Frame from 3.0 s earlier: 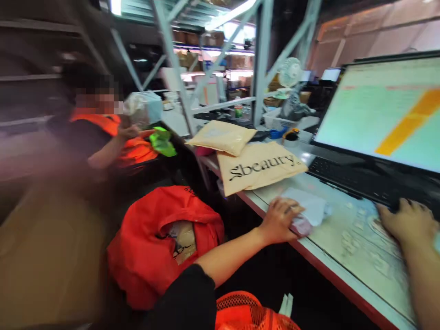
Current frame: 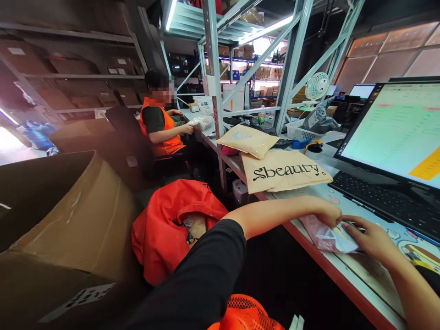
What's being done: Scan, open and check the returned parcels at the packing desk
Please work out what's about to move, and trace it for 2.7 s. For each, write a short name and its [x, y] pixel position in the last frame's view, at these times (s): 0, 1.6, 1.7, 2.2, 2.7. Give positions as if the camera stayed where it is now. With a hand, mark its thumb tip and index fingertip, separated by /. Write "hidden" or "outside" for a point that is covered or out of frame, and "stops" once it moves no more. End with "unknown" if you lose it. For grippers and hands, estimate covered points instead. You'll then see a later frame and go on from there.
white plastic parcel wrapper: [331, 235] [352, 248] [351, 242] [351, 238] [311, 264]
small beige product box: hidden hidden [347, 226] [336, 231] [300, 267]
left hand: [329, 225]/[331, 229] [348, 248]/[341, 237] [345, 255]/[336, 235] [327, 257]/[318, 231] [295, 264]/[291, 251]
right hand: [344, 224]/[340, 220] [351, 217]/[345, 214] [355, 212]/[349, 211] [350, 207]/[343, 209] [310, 236]/[307, 247]

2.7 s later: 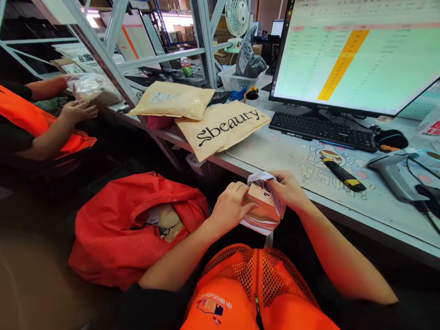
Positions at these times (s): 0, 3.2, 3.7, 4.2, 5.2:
small beige product box: [260, 204] [287, 153] [284, 138] [286, 145] [287, 147]
grey barcode scanner: [397, 176] [397, 176] [392, 167] [370, 164] [323, 156]
left hand: [257, 203]/[251, 196] [279, 162]/[279, 152] [278, 147]/[275, 138] [280, 151]/[280, 142] [278, 154]/[279, 143]

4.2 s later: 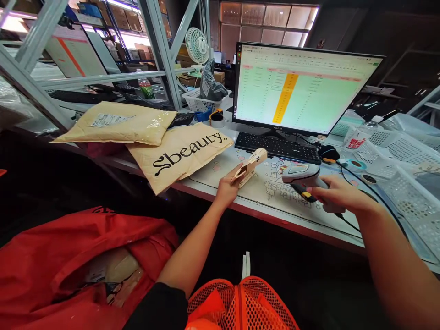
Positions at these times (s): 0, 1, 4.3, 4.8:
grey barcode scanner: [319, 177] [282, 176] [330, 178] [330, 178]

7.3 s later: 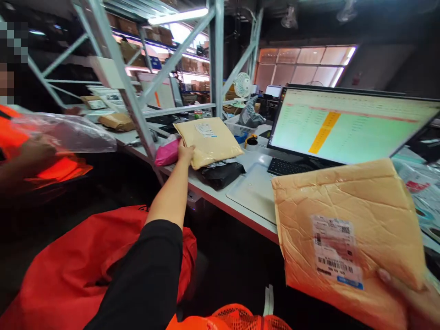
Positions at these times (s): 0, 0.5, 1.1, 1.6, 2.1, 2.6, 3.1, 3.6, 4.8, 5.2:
black and yellow utility knife: [343, 226] [343, 226] [343, 226] [343, 226] [343, 226] [343, 226] [339, 220] [363, 219] [321, 223] [349, 225]
grey barcode scanner: [381, 224] [381, 224] [381, 217] [375, 205] [386, 219] [395, 229] stops
tan Sbeauty padded mailer: [349, 237] [302, 204] [279, 197] [279, 202] [277, 203] [273, 201] [263, 189] [268, 201] stops
left hand: [195, 146]/[186, 140] [268, 204]/[266, 188] [272, 201]/[268, 198] [272, 201]/[269, 198] [265, 198]/[264, 198] [263, 198]/[262, 197] [257, 187]/[255, 186] [248, 211]/[268, 206] [273, 249]/[280, 253] [296, 235]/[286, 223]
right hand: [370, 267]/[369, 253] [347, 231]/[335, 220] [368, 226]/[378, 227] [360, 215]/[373, 223] [370, 214]/[380, 216] [336, 194]/[338, 192] [325, 213]/[325, 202] [355, 217]/[349, 210] [311, 229]/[318, 225] [338, 223]/[346, 221]

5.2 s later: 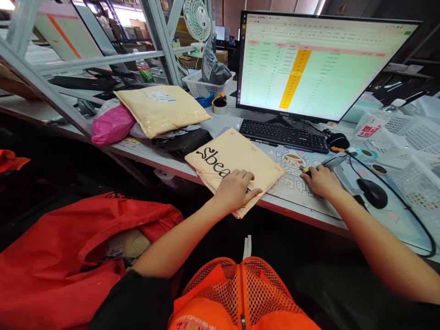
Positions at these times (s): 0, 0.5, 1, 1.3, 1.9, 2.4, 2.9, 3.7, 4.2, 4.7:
black and yellow utility knife: [309, 174] [331, 186] stops
grey barcode scanner: [341, 171] [341, 171] [341, 171] [341, 171] [341, 171] [341, 171] [341, 171] [341, 171] [341, 162] [330, 161]
tan Sbeauty padded mailer: [234, 169] [235, 165] [250, 162] [257, 173] [246, 178] [145, 183] [185, 267] [231, 261] stops
white and yellow Sbeauty pouch: hidden hidden hidden hidden hidden [315, 170] [291, 172] [259, 176] stops
left hand: [261, 192]/[253, 183] [262, 180]/[258, 179] [227, 145]/[228, 146] [244, 150]/[241, 152] [215, 153]/[210, 158] [100, 163]/[93, 170] [209, 193]/[209, 184] [271, 217]/[274, 189] [275, 221]/[283, 195] [271, 221]/[275, 191]
right hand: [302, 175]/[309, 171] [270, 182]/[275, 193] [279, 178]/[283, 191] [289, 178]/[289, 179] unknown

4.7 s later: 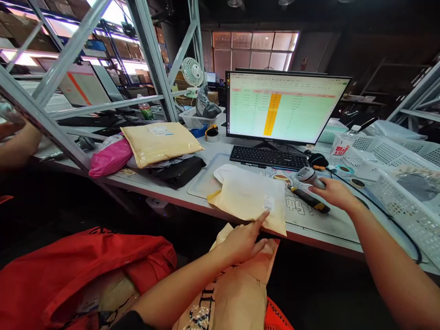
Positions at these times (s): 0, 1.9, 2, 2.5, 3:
grey barcode scanner: [311, 179] hidden hidden [320, 191] [320, 191]
left hand: [266, 243]/[266, 210] [245, 231]/[241, 209] [243, 232]/[241, 211] [239, 227]/[239, 209] [240, 225]/[240, 208]

